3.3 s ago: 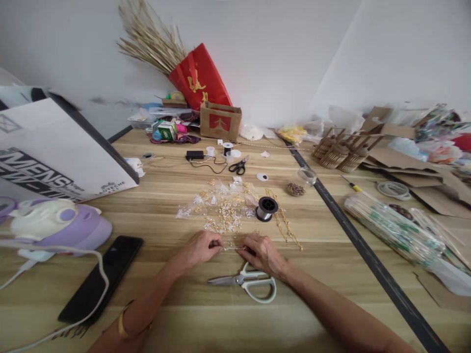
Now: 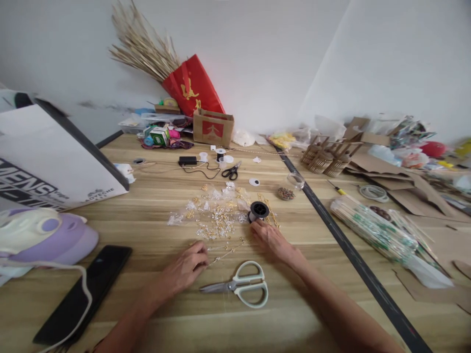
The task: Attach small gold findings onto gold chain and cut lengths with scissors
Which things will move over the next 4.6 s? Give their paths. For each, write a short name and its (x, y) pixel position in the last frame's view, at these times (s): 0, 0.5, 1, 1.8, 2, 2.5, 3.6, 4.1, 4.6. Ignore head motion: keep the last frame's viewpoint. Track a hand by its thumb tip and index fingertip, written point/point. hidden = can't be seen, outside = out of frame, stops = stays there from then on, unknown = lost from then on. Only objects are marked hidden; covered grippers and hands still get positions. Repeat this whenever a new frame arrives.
short beaded gold chain: (222, 257) (222, 257) (222, 257) (222, 257) (222, 257) (208, 260) (204, 262) (208, 266) (208, 266)
left hand: (205, 264)/(207, 272) (203, 264)/(208, 269) (203, 264)/(204, 274) (198, 269)/(201, 276) (196, 265)/(197, 270) (199, 261)/(196, 269) (195, 263)/(194, 270) (204, 267)/(200, 277) (199, 270)/(199, 276)
right hand: (257, 232)/(254, 235) (255, 233)/(255, 237) (256, 232)/(256, 235) (255, 234)/(254, 237) (241, 247)/(243, 252) (213, 271)/(213, 272) (209, 272)/(208, 272) stops

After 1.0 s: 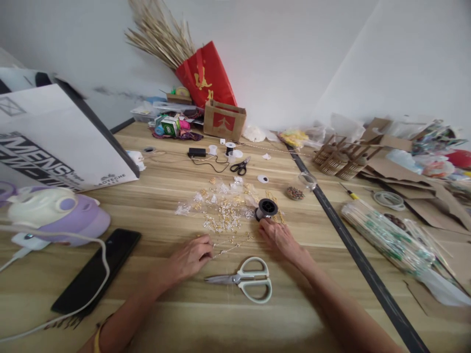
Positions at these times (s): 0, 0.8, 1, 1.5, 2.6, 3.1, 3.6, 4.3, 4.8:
short beaded gold chain: (225, 251) (225, 251) (225, 251) (212, 252) (209, 253) (212, 257) (212, 258) (213, 258) (208, 260)
left hand: (209, 256)/(209, 264) (204, 259)/(206, 266) (202, 256)/(202, 260) (205, 252)/(202, 259) (201, 253)/(200, 260) (209, 258)/(206, 267) (205, 260)/(205, 266) (207, 259)/(205, 267) (198, 263)/(199, 269)
right hand: (263, 229)/(262, 232) (262, 231)/(261, 234) (248, 242)/(249, 247) (219, 263)/(218, 263) (214, 264)/(214, 263) stops

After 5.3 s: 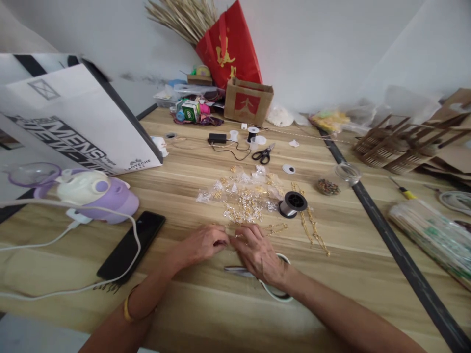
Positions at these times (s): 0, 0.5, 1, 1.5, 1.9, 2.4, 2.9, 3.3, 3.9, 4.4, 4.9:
right hand: (241, 247)/(227, 243) (239, 248)/(231, 245) (239, 248)/(229, 244) (239, 247)/(230, 244) (239, 247)/(229, 244) (237, 253)/(235, 256) (245, 244)/(245, 251) (246, 241)/(248, 251) (248, 237)/(249, 247) (243, 250)/(229, 244) (241, 249)/(229, 244)

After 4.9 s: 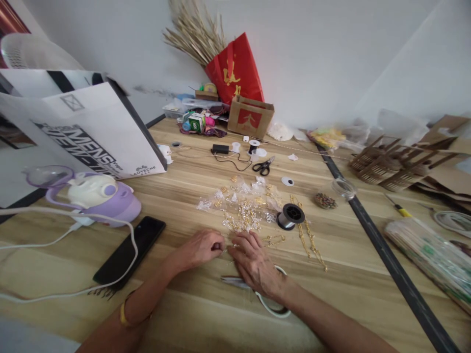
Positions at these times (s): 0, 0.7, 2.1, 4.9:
short beaded gold chain: (228, 247) (240, 254) stops
left hand: (220, 251)/(220, 256) (221, 249)/(219, 252) (223, 245)/(221, 249) outside
right hand: (239, 259)/(227, 253) (233, 288)/(245, 290) (233, 286)/(246, 290) (229, 226)/(227, 228)

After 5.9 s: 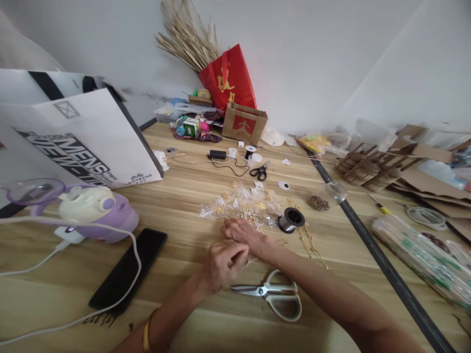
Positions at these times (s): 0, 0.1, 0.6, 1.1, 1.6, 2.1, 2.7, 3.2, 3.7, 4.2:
left hand: (244, 251)/(248, 254) (234, 237)/(238, 238) (221, 219)/(221, 223) (228, 230)/(231, 223) (236, 237)/(236, 224) (235, 234)/(233, 228) (232, 231)/(233, 227) (239, 235)/(237, 239) (238, 233)/(235, 237) (241, 237)/(239, 238)
right hand: (230, 235)/(228, 237) (227, 235)/(227, 236) (233, 230)/(233, 230) (240, 230)/(236, 233) (238, 232)/(233, 234) (241, 235)/(236, 234) (241, 230)/(242, 231) (241, 236)/(238, 237) (235, 234)/(237, 235) (240, 236)/(241, 238)

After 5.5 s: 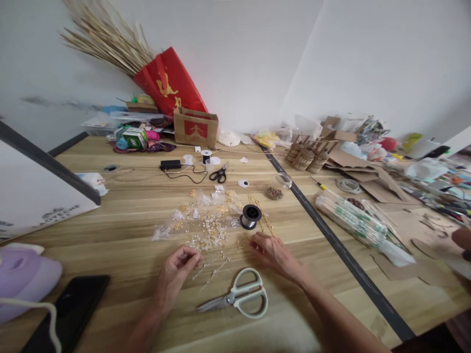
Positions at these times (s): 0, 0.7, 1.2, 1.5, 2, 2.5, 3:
left hand: (203, 255)/(197, 260) (207, 262)/(205, 266) (231, 290)/(230, 298) (229, 285)/(229, 293) (209, 266)/(207, 270) (213, 271)/(212, 275) (229, 285)/(229, 290)
right hand: (254, 247)/(253, 251) (250, 250)/(250, 254) (240, 275)/(237, 279) (238, 278)/(235, 283) (264, 242)/(266, 252) (257, 250)/(258, 257) (247, 266)/(247, 272)

